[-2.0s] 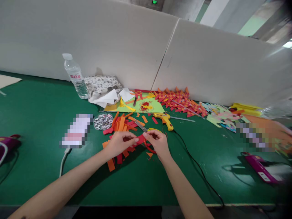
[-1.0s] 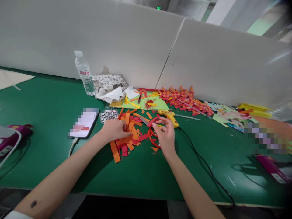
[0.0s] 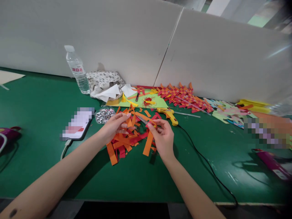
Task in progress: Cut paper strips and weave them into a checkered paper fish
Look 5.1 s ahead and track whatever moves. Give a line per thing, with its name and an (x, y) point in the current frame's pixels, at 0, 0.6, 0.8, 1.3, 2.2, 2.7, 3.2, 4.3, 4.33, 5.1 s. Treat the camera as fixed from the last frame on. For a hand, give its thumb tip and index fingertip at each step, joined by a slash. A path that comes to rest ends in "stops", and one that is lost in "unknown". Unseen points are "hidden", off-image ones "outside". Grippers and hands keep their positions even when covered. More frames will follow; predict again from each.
folded red paper strip: (152, 122) (150, 122) (149, 122) (150, 121) (149, 112) (149, 113) (147, 117) (139, 125) (139, 125) (141, 123)
folded orange paper strip: (129, 120) (129, 112) (130, 115) (133, 116) (137, 123) (132, 121) (120, 107) (127, 131) (128, 131) (139, 130)
folded orange paper strip: (148, 143) (160, 96) (156, 101) (139, 112) (139, 112) (139, 112) (139, 112) (139, 112) (139, 112) hidden
left hand: (131, 114)/(127, 119) (129, 113)/(127, 116) (127, 110)/(132, 117) (129, 114)/(130, 115) (138, 130)/(134, 107) (138, 122)/(138, 118) (126, 111)/(130, 112) (133, 117)/(133, 118) (132, 117)/(133, 119) (135, 122)/(134, 115)
right hand: (150, 124)/(154, 122) (156, 114)/(154, 105) (154, 118)/(152, 110) (155, 124)/(151, 121) (155, 120)/(162, 113) (156, 118)/(158, 115) (154, 119)/(154, 120) (145, 128)/(145, 129) (145, 128)/(145, 129) (147, 124)/(151, 122)

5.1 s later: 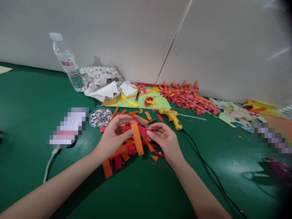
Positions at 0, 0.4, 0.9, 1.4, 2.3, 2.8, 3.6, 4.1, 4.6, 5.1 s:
folded red paper strip: (141, 130) (139, 130) (133, 128) (131, 130) (134, 150) (132, 144) (130, 151) (129, 152) (130, 159) (130, 170)
folded orange paper strip: (137, 139) (138, 142) (139, 142) (141, 146) (149, 149) (152, 141) (152, 145) (152, 145) (150, 150) (149, 155)
left hand: (133, 130)/(132, 120) (134, 127)/(132, 123) (136, 130)/(136, 127) (139, 133)/(136, 127) (142, 142)/(142, 140) (141, 136)/(141, 138) (142, 140)/(141, 141) (141, 139)/(141, 142) (135, 135)/(139, 133) (133, 134)/(134, 133)
right hand: (148, 132)/(152, 128) (144, 137)/(150, 129) (148, 133)/(151, 128) (146, 135)/(150, 128) (151, 134)/(155, 125) (146, 135)/(150, 127) (145, 138)/(147, 129) (145, 138)/(146, 130) (143, 145)/(140, 134) (141, 151)/(136, 135)

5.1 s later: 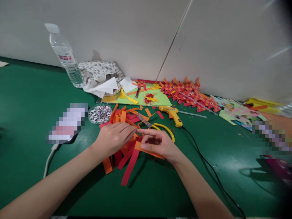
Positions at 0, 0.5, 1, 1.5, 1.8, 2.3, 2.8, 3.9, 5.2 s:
folded red paper strip: (130, 166) (136, 179) (129, 154) (131, 144) (144, 121) (145, 121) (147, 119) (146, 124) (139, 131)
folded orange paper strip: (149, 151) (152, 154) (152, 145) (154, 146) (163, 134) (164, 134) (165, 132) (165, 135) (158, 139)
folded orange paper strip: (123, 117) (123, 117) (123, 117) (123, 117) (123, 124) (122, 126) (122, 110) (119, 116) (124, 116)
left hand: (133, 131)/(135, 130) (129, 125)/(128, 126) (142, 138)/(137, 140) (140, 133)/(133, 140) (124, 120)/(118, 123) (123, 124)/(118, 126) (126, 115)/(119, 121) (123, 110)/(122, 122) (125, 110)/(121, 120)
right hand: (141, 148)/(136, 132) (145, 151)/(137, 131) (144, 138)/(142, 125) (144, 137)/(147, 139) (160, 120)/(161, 125) (161, 120)/(161, 125) (163, 118)/(163, 124) (162, 122)/(162, 123) (153, 127)/(154, 128)

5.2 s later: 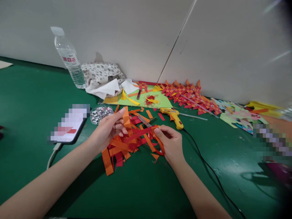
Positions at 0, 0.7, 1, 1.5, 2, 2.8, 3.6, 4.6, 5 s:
folded red paper strip: (141, 133) (144, 128) (144, 127) (142, 128) (141, 129) (135, 135) (132, 138) (130, 135) (130, 138)
folded orange paper strip: (159, 141) (162, 138) (162, 138) (158, 140) (157, 139) (150, 144) (154, 147) (151, 147) (151, 147)
folded orange paper strip: (126, 119) (132, 118) (133, 123) (132, 131) (134, 137) (140, 134) (143, 147) (141, 144) (142, 144)
left hand: (127, 112)/(123, 121) (133, 123)/(131, 116) (134, 122)/(134, 120) (134, 125)/(127, 121) (138, 130)/(133, 118) (142, 135)/(138, 127) (146, 147)/(146, 124) (143, 137)/(140, 126) (142, 139)/(141, 130)
right hand: (154, 129)/(155, 130) (158, 127)/(159, 128) (159, 126)/(159, 128) (156, 128)/(156, 129) (156, 128)/(156, 128) (149, 133)/(149, 133) (152, 133)/(152, 134) (151, 133)/(150, 135) (151, 133)/(150, 135)

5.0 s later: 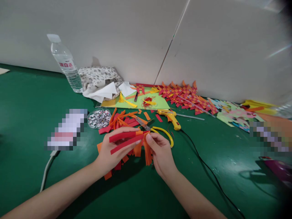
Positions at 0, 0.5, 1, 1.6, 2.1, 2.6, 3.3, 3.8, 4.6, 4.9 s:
folded red paper strip: (126, 141) (126, 141) (126, 139) (125, 138) (124, 138) (123, 137) (127, 135) (128, 135) (128, 133) (131, 131)
folded orange paper strip: (147, 149) (148, 150) (149, 152) (144, 148) (146, 154) (142, 149) (142, 152) (143, 153) (143, 150) (143, 149)
folded orange paper strip: (138, 147) (137, 148) (137, 147) (137, 151) (137, 148) (136, 152) (135, 153) (136, 158) (137, 151) (137, 150)
left hand: (138, 142)/(137, 132) (141, 142)/(139, 134) (141, 140)/(138, 132) (139, 137)/(139, 135) (138, 136)/(138, 138) (137, 134)/(136, 136) (142, 141)/(140, 137) (142, 141)/(140, 139) (140, 137)/(141, 136) (138, 133)/(138, 134)
right hand: (147, 135)/(146, 137) (146, 135)/(145, 137) (145, 134)/(145, 140) (145, 136)/(146, 136) (144, 136)/(144, 137) (144, 136)/(145, 144) (146, 136)/(146, 139) (146, 136)/(146, 139) (144, 137)/(146, 142) (144, 136)/(144, 138)

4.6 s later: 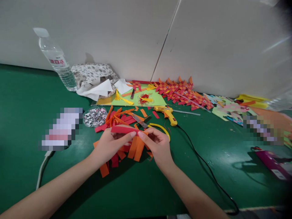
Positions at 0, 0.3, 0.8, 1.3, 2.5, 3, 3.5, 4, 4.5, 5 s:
folded red paper strip: (125, 130) (127, 128) (140, 116) (141, 116) (137, 120) (140, 118) (138, 119) (140, 120) (136, 123) (129, 124)
folded orange paper strip: (140, 147) (140, 145) (150, 145) (150, 143) (145, 142) (148, 136) (147, 136) (146, 138) (145, 141) (142, 144)
folded orange paper strip: (133, 147) (133, 147) (142, 142) (143, 140) (139, 140) (142, 134) (141, 134) (141, 136) (140, 139) (136, 142)
folded orange paper strip: hidden hidden hidden (114, 129) (119, 117) (114, 120) (118, 121) (122, 126) (127, 128) (130, 138)
left hand: (136, 133)/(137, 133) (134, 130)/(134, 131) (118, 119)/(119, 119) (116, 125)/(111, 127) (119, 117)/(114, 115) (117, 115)/(116, 118) (120, 116)/(119, 118) (125, 122)/(124, 123) (129, 126)/(129, 129) (134, 134)/(132, 137)
right hand: (140, 133)/(142, 138) (140, 132)/(140, 135) (151, 123)/(151, 125) (151, 123)/(151, 124) (148, 125)/(147, 127) (151, 125)/(150, 126) (150, 127)/(148, 127) (150, 127)/(148, 128) (148, 129)/(147, 130) (145, 131)/(143, 132)

